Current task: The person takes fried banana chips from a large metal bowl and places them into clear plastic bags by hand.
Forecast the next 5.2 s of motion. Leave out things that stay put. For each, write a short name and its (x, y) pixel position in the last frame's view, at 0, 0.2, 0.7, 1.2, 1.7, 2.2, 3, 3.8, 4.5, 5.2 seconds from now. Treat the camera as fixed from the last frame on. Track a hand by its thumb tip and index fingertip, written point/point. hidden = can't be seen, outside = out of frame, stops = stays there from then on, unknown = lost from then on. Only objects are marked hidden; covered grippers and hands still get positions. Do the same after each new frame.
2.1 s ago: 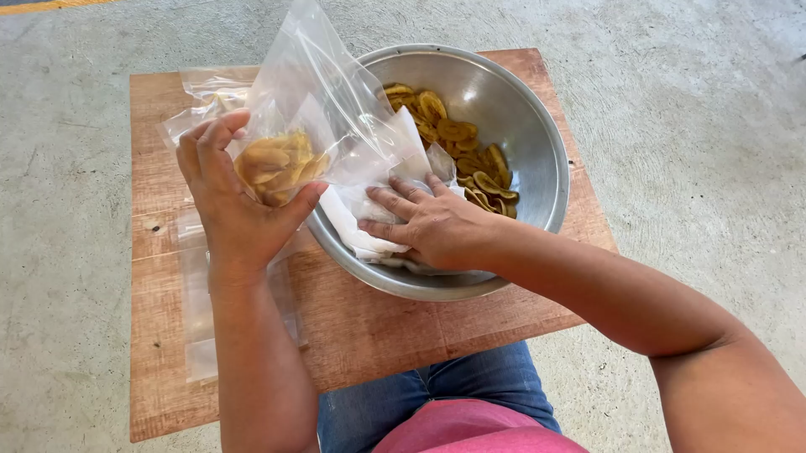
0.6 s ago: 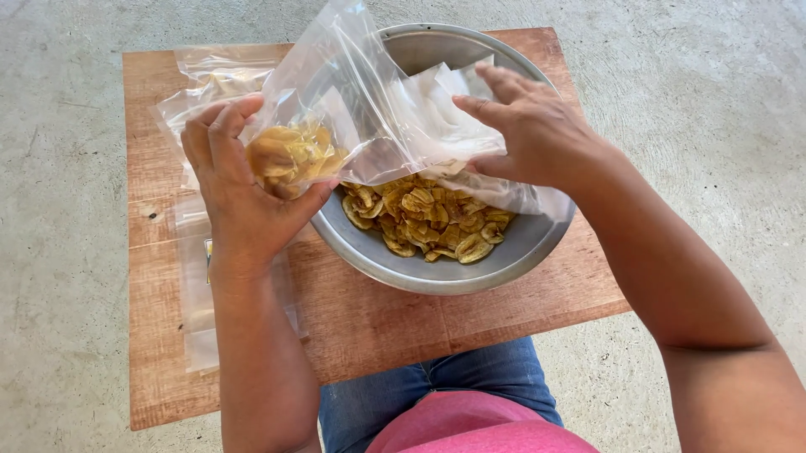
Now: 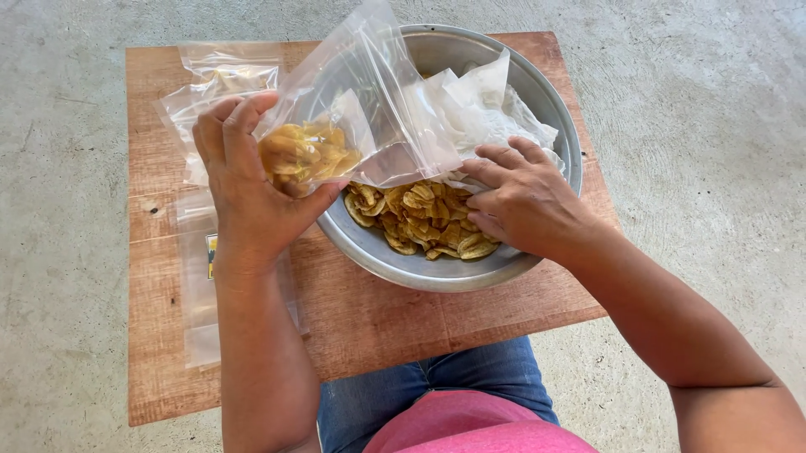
clear zip bag of banana chips: (350, 120) (351, 130) (383, 142) (384, 150) (389, 180) (385, 177) (381, 195) (387, 203) (393, 216) (394, 195)
thin orange banana chip: hidden (468, 182) (512, 123) (488, 140) (419, 171) (404, 158) (411, 192) hidden hidden hidden
left hand: (344, 181)/(270, 109) (348, 186)/(277, 110) (368, 193)/(312, 113) (370, 191)/(317, 118) (375, 223)/(336, 140) (374, 253)/(270, 133) (288, 204)/(274, 171) (305, 218)/(288, 184) (307, 233)/(297, 195) (410, 302)/(300, 162)
right hand: (475, 220)/(479, 214) (491, 186)/(491, 183) (557, 115)/(550, 124) (519, 126)/(519, 137) (459, 168)/(445, 160) (443, 139)/(436, 133) (444, 190)/(442, 187) (432, 194)/(420, 181) (455, 204)/(408, 201) (446, 223)/(434, 158)

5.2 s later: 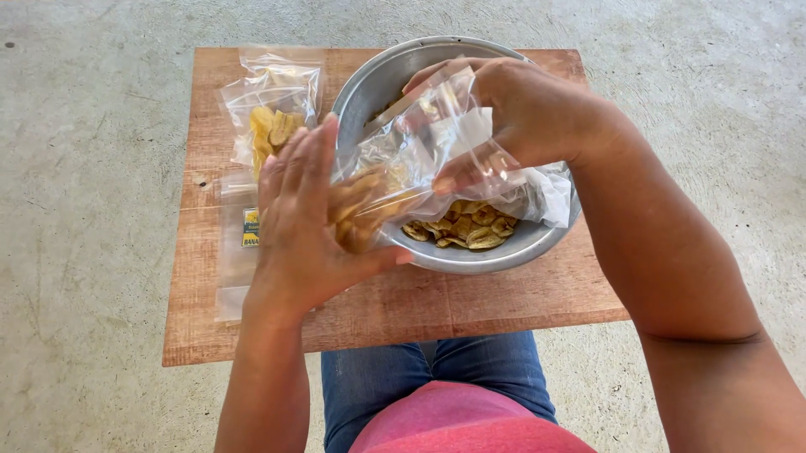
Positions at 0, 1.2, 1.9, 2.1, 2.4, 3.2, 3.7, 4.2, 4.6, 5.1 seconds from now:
clear zip bag of banana chips: (405, 164) (355, 169) (374, 173) (375, 173) (381, 175) (391, 164) (404, 183) (402, 190) (411, 198) (420, 192)
long pale yellow banana chip: hidden hidden (470, 163) (470, 166) (457, 164) (388, 189) (404, 205) (398, 216) (407, 218) (410, 214)
left hand: (414, 262)/(328, 122) (344, 225)/(285, 144) (356, 222)/(311, 144) (358, 221)/(314, 143) (364, 219)/(321, 141) (375, 218)/(336, 134) (388, 227)/(367, 141) (402, 246)/(378, 139) (435, 253)/(409, 140) (412, 249)/(372, 141)
right hand: (450, 191)/(444, 137) (429, 141)/(421, 136) (490, 163)/(476, 146) (492, 167)/(477, 150) (484, 164)/(469, 147) (458, 166)/(438, 150) (440, 205)/(430, 186) (436, 212)/(424, 194) (440, 223)/(426, 200) (466, 221)/(443, 170)

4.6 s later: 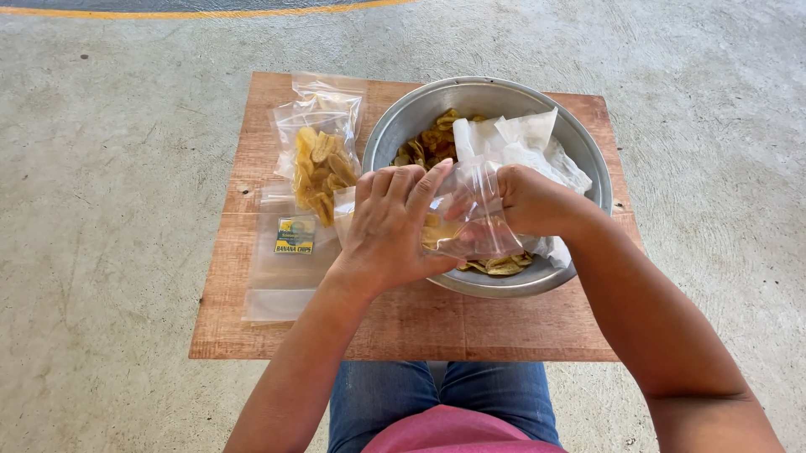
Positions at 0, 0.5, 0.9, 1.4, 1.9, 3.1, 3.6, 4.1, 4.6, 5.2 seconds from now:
clear zip bag of banana chips: (441, 214) (450, 208) (420, 195) (403, 189) (415, 206) (415, 200) (422, 204) (428, 216) (432, 207) (434, 214)
long pale yellow banana chip: (435, 233) (440, 228) (418, 214) (395, 213) (410, 227) (416, 226) (424, 225) (430, 236) (438, 232) (435, 232)
yellow banana chip with dark streak: hidden hidden hidden hidden hidden (508, 208) (503, 214) (498, 214) (444, 192) (433, 207)
left hand: (460, 267)/(445, 160) (438, 261)/(411, 159) (397, 257)/(368, 156) (376, 248)/(341, 159) (390, 253)/(358, 169) (405, 243)/(354, 175) (406, 244)/(361, 175) (403, 260)/(375, 171) (409, 256)/(379, 172) (407, 256)/(382, 178)
right hand: (466, 239)/(454, 217) (491, 239)/(472, 191) (485, 190)/(469, 165) (500, 276)/(500, 267) (497, 243)/(512, 242) (528, 211)/(526, 209) (519, 215)/(515, 206) (518, 218)/(513, 207) (472, 180)/(466, 169) (470, 201)/(461, 185)

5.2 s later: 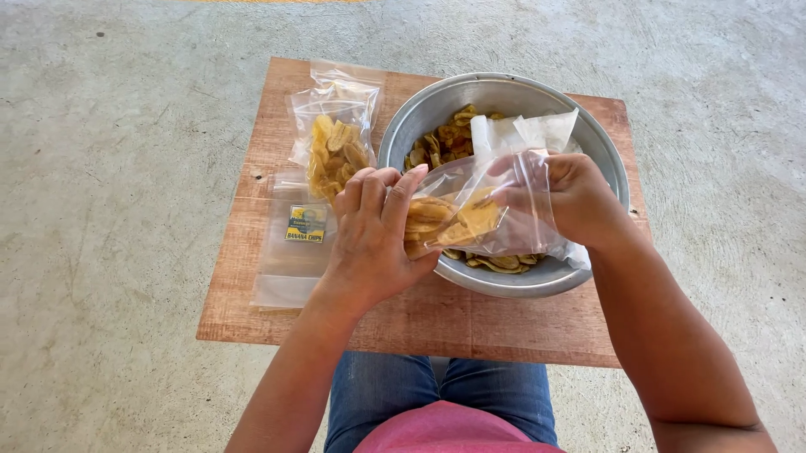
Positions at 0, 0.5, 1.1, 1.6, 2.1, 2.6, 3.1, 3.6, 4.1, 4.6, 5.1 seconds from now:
clear zip bag of banana chips: (466, 208) (464, 209) (458, 210) (454, 195) (390, 168) (391, 172) (416, 186) (435, 188) (434, 215) (433, 221) (440, 206)
long pale yellow banana chip: (469, 225) (469, 229) (463, 230) (451, 215) (383, 195) (387, 198) (411, 211) (429, 213) hidden hidden hidden
yellow banana chip with dark streak: (463, 201) (444, 202) (437, 202) (419, 192) (348, 181) (353, 183) (378, 191) (395, 193) (411, 207) (413, 217) (437, 206)
broad orange banana chip: hidden hidden hidden hidden hidden (471, 194) (528, 158) (508, 176) (455, 238) (445, 246) (452, 231)
left hand: (437, 249)/(422, 168) (438, 251)/(421, 164) (435, 255)/(418, 165) (425, 242)/(407, 159) (376, 225)/(334, 158) (377, 228)/(336, 161) (398, 234)/(361, 169) (403, 233)/(372, 167) (427, 242)/(392, 169) (444, 280)/(400, 174) (428, 265)/(379, 156)
right hand: (502, 198)/(494, 181) (497, 199)/(491, 181) (481, 204)/(471, 191) (476, 225)/(468, 159) (481, 176)/(472, 163) (473, 189)/(477, 188) (558, 159)/(556, 167) (537, 176)/(535, 180) (481, 246)/(478, 232) (469, 254)/(460, 240) (479, 229)/(475, 219)

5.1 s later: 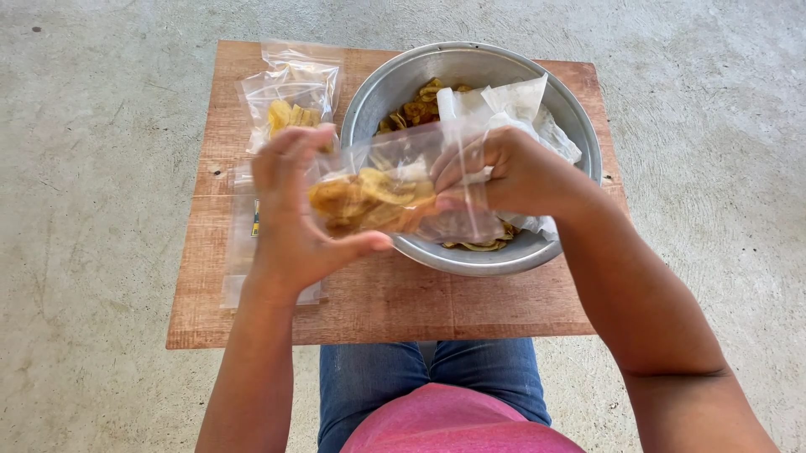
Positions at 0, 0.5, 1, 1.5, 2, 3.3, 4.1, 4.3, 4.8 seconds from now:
clear zip bag of banana chips: (401, 189) (404, 182) (403, 183) (360, 171) (371, 193) (377, 211) (394, 212) (391, 218) (397, 211)
yellow banana chip with dark streak: (397, 189) (400, 183) (394, 183) (348, 179) (369, 197) (380, 218) (403, 217) (408, 212) hidden
broad orange banana chip: (416, 214) (426, 211) (434, 213) (388, 206) (404, 225) (417, 241) hidden hidden hidden
golden yellow banana chip: hidden hidden hidden hidden hidden (505, 190) (448, 206) (446, 216) (418, 203)
left hand: (393, 251)/(329, 141) (350, 212)/(335, 161) (345, 215)/(330, 173) (307, 211)/(289, 168) (324, 225)/(304, 193) (337, 249)/(307, 206) (359, 247)/(329, 205) (358, 249)/(330, 210) (363, 246)/(331, 197)
right hand: (443, 209)/(438, 199) (459, 204)/(453, 190) (462, 211)/(445, 192) (466, 224)/(470, 219) (462, 220)/(478, 222) (524, 186)/(524, 187) (469, 201)/(459, 193) (466, 221)/(454, 206) (446, 201)/(433, 193)

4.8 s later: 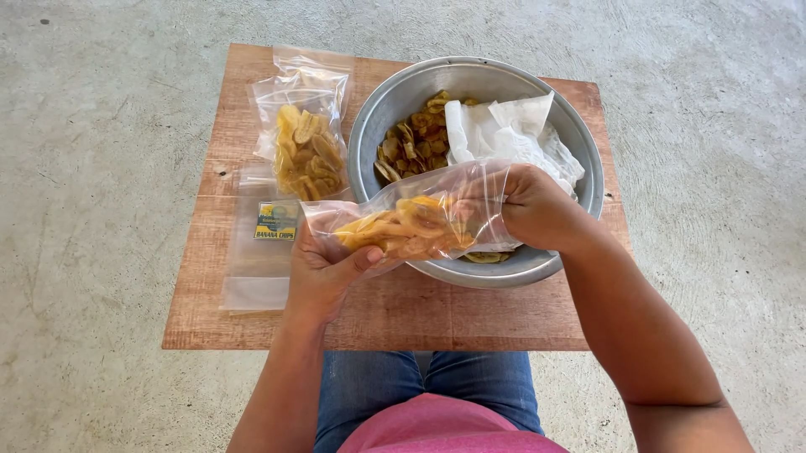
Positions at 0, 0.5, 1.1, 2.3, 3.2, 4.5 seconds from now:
clear zip bag of banana chips: (413, 216) (410, 202) (434, 202) (394, 161) (338, 141) (325, 136)
white paper towel: (514, 148) (514, 148) (514, 148) (514, 148) (480, 136) (497, 119)
broad orange banana chip: hidden (454, 222) (471, 236) (429, 200) (371, 194) (359, 189)
golden yellow banana chip: (435, 210) (422, 181) (441, 182) (372, 154) (302, 143) (286, 141)
left hand: (378, 251)/(348, 200) (372, 238)/(345, 188) (381, 232)/(364, 191) (349, 207)/(336, 170) (293, 210)/(279, 167) (278, 209)/(270, 178)
right hand: (463, 209)/(450, 200) (455, 178)/(449, 164) (487, 200)/(467, 178) (506, 158)/(485, 130) (467, 152)/(464, 130) (494, 134)/(474, 95)

